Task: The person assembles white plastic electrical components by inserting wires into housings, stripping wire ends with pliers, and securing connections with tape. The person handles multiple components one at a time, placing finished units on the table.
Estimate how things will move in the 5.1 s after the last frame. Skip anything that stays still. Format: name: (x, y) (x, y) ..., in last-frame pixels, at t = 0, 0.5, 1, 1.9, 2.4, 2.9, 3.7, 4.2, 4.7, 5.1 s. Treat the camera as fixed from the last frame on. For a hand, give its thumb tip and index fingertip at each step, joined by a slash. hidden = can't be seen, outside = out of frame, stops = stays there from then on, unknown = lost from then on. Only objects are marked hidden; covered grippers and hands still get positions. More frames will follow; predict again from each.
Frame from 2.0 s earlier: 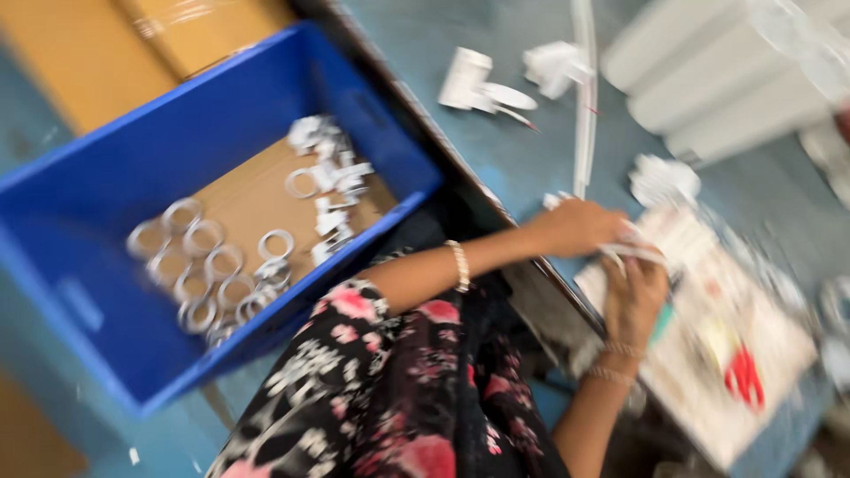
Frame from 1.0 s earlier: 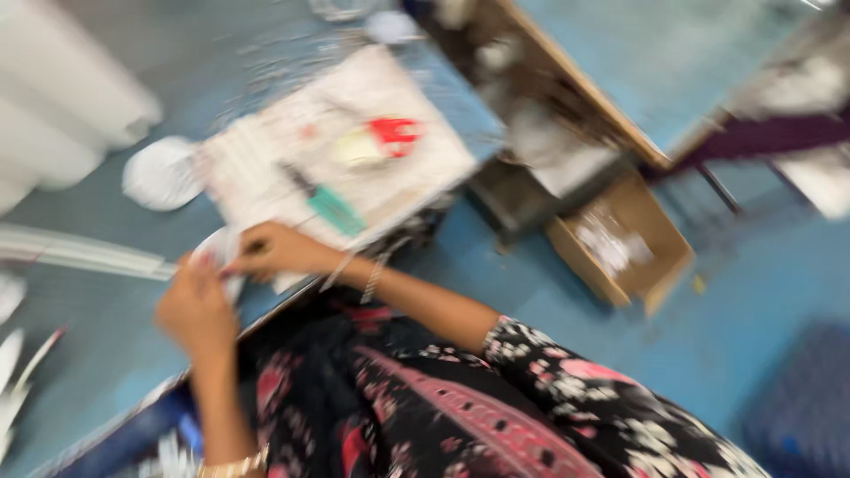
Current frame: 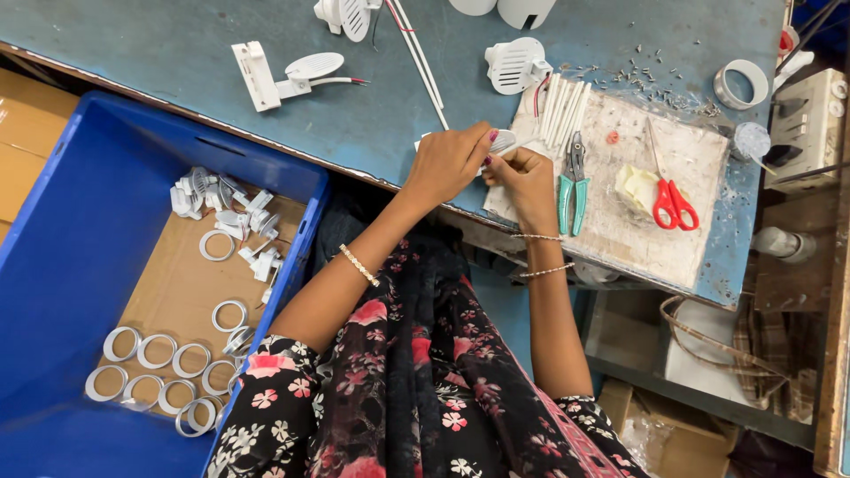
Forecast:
white vented disc with track adapter: (475, 145) (473, 147) (472, 144) (473, 140) (471, 137) (474, 134) (473, 135) (369, 114) (353, 94) (353, 94)
white vented disc with wires: (348, 13) (348, 13) (348, 13) hidden hidden hidden hidden hidden hidden (480, 84)
short white wire sleeve: (518, 145) (521, 158) (512, 158) (507, 142) (504, 146) (503, 139) (504, 142) (411, 127) (386, 86) (386, 86)
left hand: (492, 136)/(482, 142) (492, 136)/(480, 144) (490, 135)/(480, 143) (489, 129)/(480, 135) (490, 126)/(481, 130) (489, 122)/(482, 126) (490, 126)/(478, 130) (401, 112)/(405, 103) unknown
right hand: (492, 158)/(489, 164) (493, 162)/(490, 163) (506, 160)/(498, 153) (490, 156)/(487, 164) (497, 152)/(490, 144) (493, 143)/(488, 146) (503, 144)/(493, 144) (514, 145)/(503, 145) (506, 149)/(495, 149) (493, 155)/(538, 112)

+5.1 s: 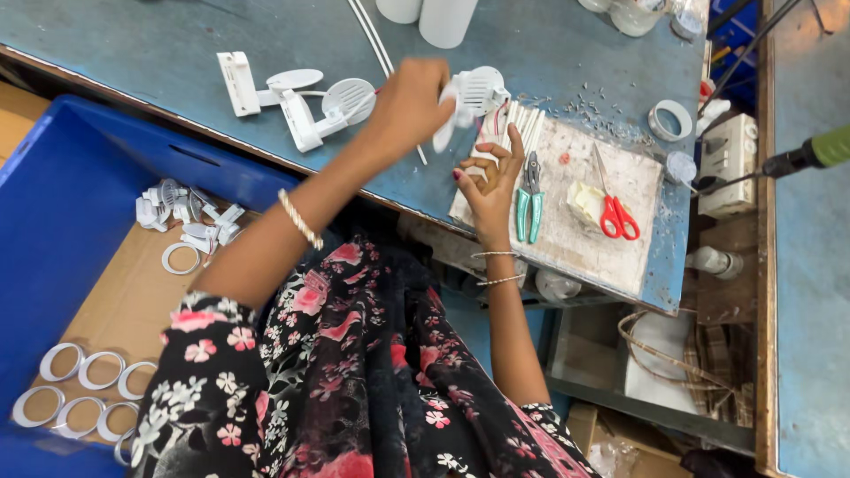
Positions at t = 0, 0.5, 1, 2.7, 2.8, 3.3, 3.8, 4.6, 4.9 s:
white vented disc with wires: (448, 113) (434, 164) hidden (439, 193) (431, 187) (431, 178) (426, 173) (419, 168) (418, 167)
short white wire sleeve: hidden hidden hidden hidden hidden (516, 163) (542, 155) (571, 170) (564, 161)
left hand: (444, 93)/(434, 86) (437, 149)/(443, 123) (474, 174)/(474, 166) (493, 179)/(488, 182) (491, 174)/(479, 180) (494, 173)/(488, 179) (496, 171)/(493, 176) (490, 162)/(491, 167) (490, 161)/(491, 166)
right hand: (460, 173)/(499, 135) (461, 164)/(461, 157) (491, 164)/(486, 159) (797, 180)/(798, 180) (670, 193)/(669, 193) (500, 167)/(494, 164) (528, 158)/(513, 168) (550, 160)/(546, 152) (545, 150)/(541, 146)

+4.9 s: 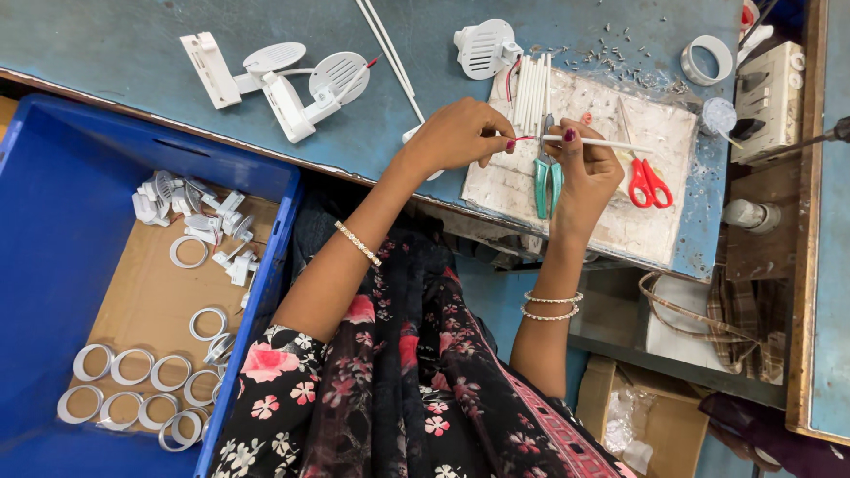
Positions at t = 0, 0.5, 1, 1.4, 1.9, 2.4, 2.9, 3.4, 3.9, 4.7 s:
white vented disc with wires: (424, 154) (425, 153) (429, 158) (430, 155) (428, 153) (426, 152) (427, 152) (425, 153) (427, 153) (442, 133)
short white wire sleeve: (595, 142) (583, 133) (533, 152) (518, 154) (513, 169) (498, 167) (499, 165) (500, 155) (494, 160) (489, 112)
left hand: (507, 144)/(508, 148) (507, 143)/(507, 151) (497, 123)/(509, 124) (494, 114)/(504, 124) (493, 114)/(501, 124) (494, 118)/(500, 126) (494, 119)/(500, 127) (492, 116)/(497, 126) (491, 115)/(497, 125) (496, 94)/(481, 92)
right hand: (572, 130)/(566, 122) (557, 124)/(551, 125) (508, 148)/(502, 141) (484, 150)/(487, 152) (482, 157)/(483, 152) (480, 155)/(483, 161) (481, 154)/(486, 157) (483, 146)/(481, 155) (480, 153)/(479, 152) (518, 84)/(522, 81)

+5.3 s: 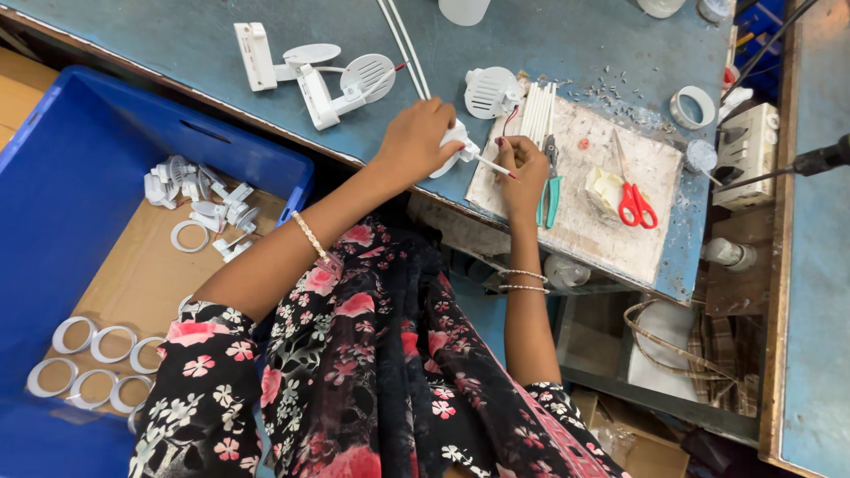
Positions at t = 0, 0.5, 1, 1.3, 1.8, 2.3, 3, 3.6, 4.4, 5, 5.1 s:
white vented disc with wires: (491, 92) (491, 92) (474, 90) (470, 90) hidden hidden (449, 143) (449, 144) (452, 139) stops
short white wire sleeve: hidden hidden hidden hidden (548, 112) (581, 84) (570, 92) (554, 76) (548, 84) (558, 87) (556, 84)
right hand: (501, 139)/(496, 145) (500, 137)/(497, 143) (509, 113)/(508, 124) (538, 100)/(541, 114) (544, 118)/(553, 128) (575, 94)/(574, 97) (528, 94)/(534, 85) (514, 91)/(519, 90) (510, 98)/(513, 90) (526, 95)/(527, 89) (522, 96)/(523, 92)

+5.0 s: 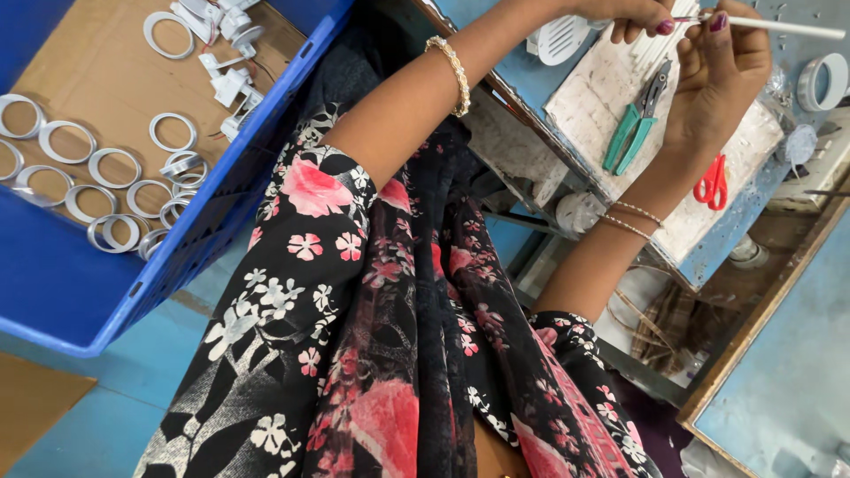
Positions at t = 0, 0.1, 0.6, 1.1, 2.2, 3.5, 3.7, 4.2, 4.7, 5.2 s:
short white wire sleeve: (773, 25) (774, 20) (774, 9) (747, 7) (753, 9) (721, 19) (716, 37) (670, 37) (677, 32) (667, 38)
left hand: (664, 16)/(645, 30) (662, 16)/(648, 30) (658, 14)/(645, 28) (660, 21)/(639, 32) (659, 16)/(640, 27) (661, 24)/(639, 26) (665, 19)/(641, 24) (667, 6)/(643, 18) outside/(644, 10) outside
right hand: (723, 19)/(726, 10) (717, 19)/(717, 14) (720, 10)/(721, 9) (702, 14)/(698, 11) (713, 10)/(697, 13) (681, 9)/(669, 21) (662, 16)/(658, 18) (617, 10)/(615, 8) (641, 11)/(628, 19) (639, 25)/(639, 18)

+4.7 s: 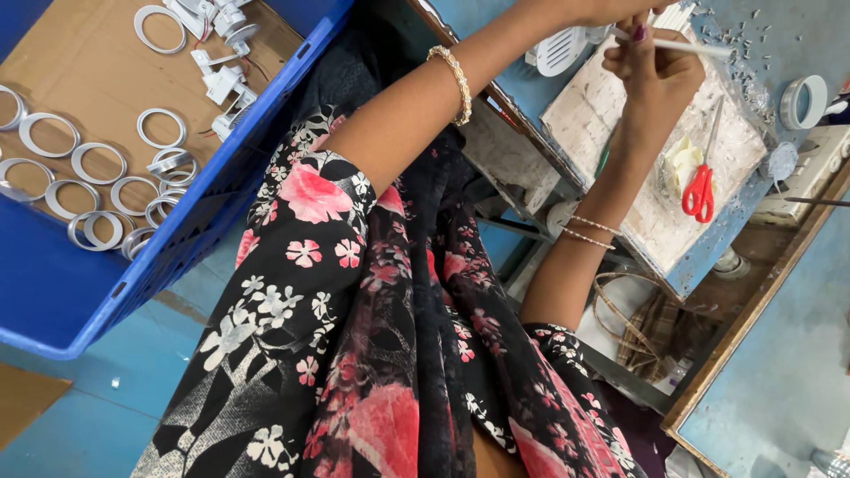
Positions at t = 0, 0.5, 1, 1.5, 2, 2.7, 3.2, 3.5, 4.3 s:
white vented disc with wires: (558, 49) (569, 55) (584, 72) (587, 94) (580, 82) (589, 88) outside outside outside
short white wire sleeve: (680, 45) (671, 51) (659, 60) (645, 93) (641, 85) (637, 81) outside outside hidden
left hand: (673, 5)/(646, 22) outside/(656, 6) (685, 10)/(653, 26) (689, 44)/(664, 57) (688, 40)/(657, 52) (586, 113)/(640, 52) outside (510, 81)/(538, 64) (221, 51)/(204, 43)
right hand: (646, 23)/(633, 31) (643, 37)/(644, 31) (630, 55)/(641, 40) (631, 78)/(643, 66) (628, 73)/(624, 68) (625, 89)/(610, 84) (618, 102)/(603, 102) (610, 112)/(600, 114) (593, 122)/(587, 126)

